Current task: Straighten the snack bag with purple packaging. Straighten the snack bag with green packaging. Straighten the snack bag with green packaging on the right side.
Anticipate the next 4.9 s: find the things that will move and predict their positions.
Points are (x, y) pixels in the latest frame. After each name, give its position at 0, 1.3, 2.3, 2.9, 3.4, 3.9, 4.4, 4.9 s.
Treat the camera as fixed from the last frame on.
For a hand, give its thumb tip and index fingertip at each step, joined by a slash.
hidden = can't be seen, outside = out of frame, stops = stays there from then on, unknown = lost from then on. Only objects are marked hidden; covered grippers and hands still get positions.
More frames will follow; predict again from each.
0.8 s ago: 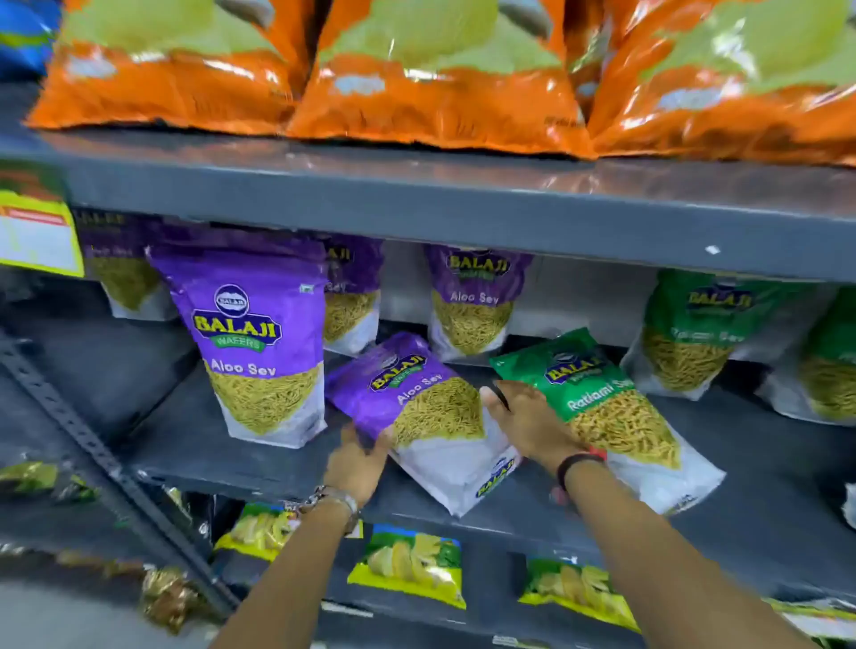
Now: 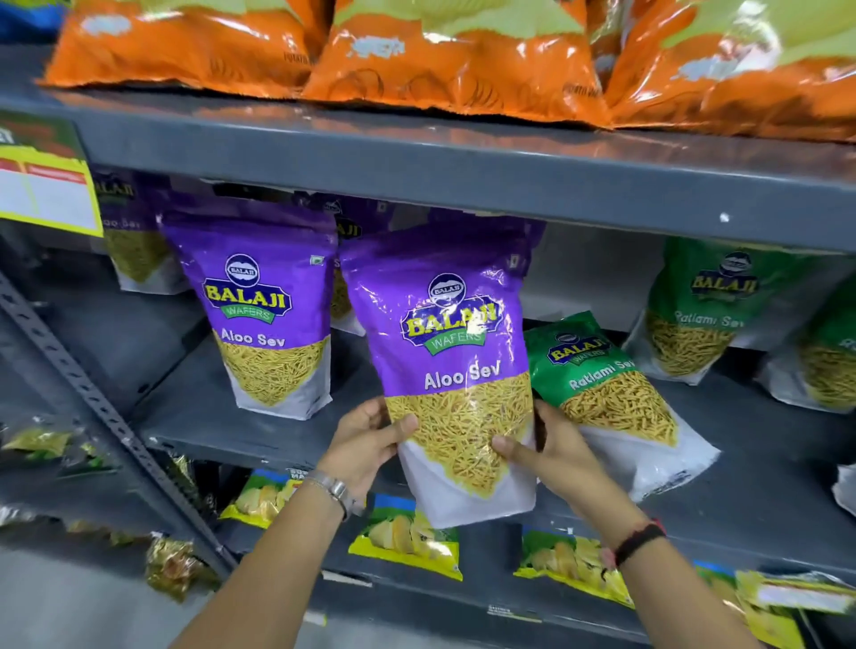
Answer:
purple Balaji Aloo Sev bag: (448, 368) (404, 335) stops
green Balaji Ratlami Sev bag: (615, 401) (610, 408) (709, 383) (712, 370) stops
left hand: (414, 424)/(417, 407) (590, 401)/(563, 410) (643, 422)/(647, 387) (736, 399)/(694, 373) outside outside outside outside/(855, 449)
right hand: (490, 441)/(503, 404) (636, 405)/(625, 412) (706, 460)/(714, 421) (788, 452)/(807, 408) outside outside outside outside

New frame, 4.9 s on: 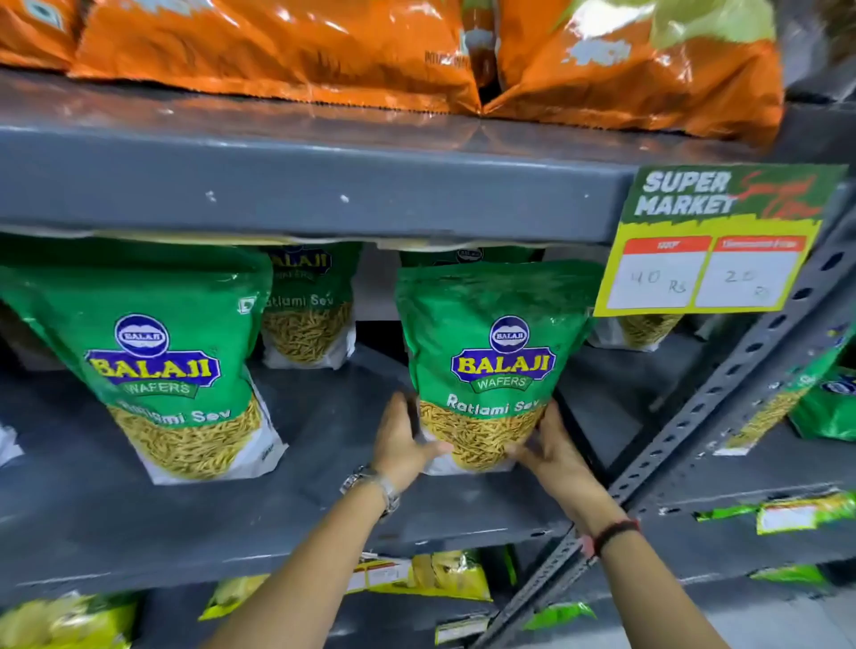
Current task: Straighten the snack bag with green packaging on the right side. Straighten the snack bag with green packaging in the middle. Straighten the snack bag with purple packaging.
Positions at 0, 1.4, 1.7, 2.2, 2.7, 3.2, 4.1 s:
green Balaji Ratlami Sev bag: (160, 368) (160, 368) (173, 366) (287, 378) (300, 379) (319, 385) (319, 385)
green Balaji Ratlami Sev bag: (492, 368) (534, 384) stops
left hand: (453, 447)/(420, 412) (195, 508)/(175, 490) (184, 490)/(179, 444) (254, 502)/(240, 454) (258, 500)/(242, 451) outside outside
right hand: (503, 448)/(525, 388) (310, 482)/(335, 439) (229, 482)/(268, 420) (306, 501)/(342, 440) (319, 495)/(347, 441) (47, 542)/(79, 498) outside/(20, 466)

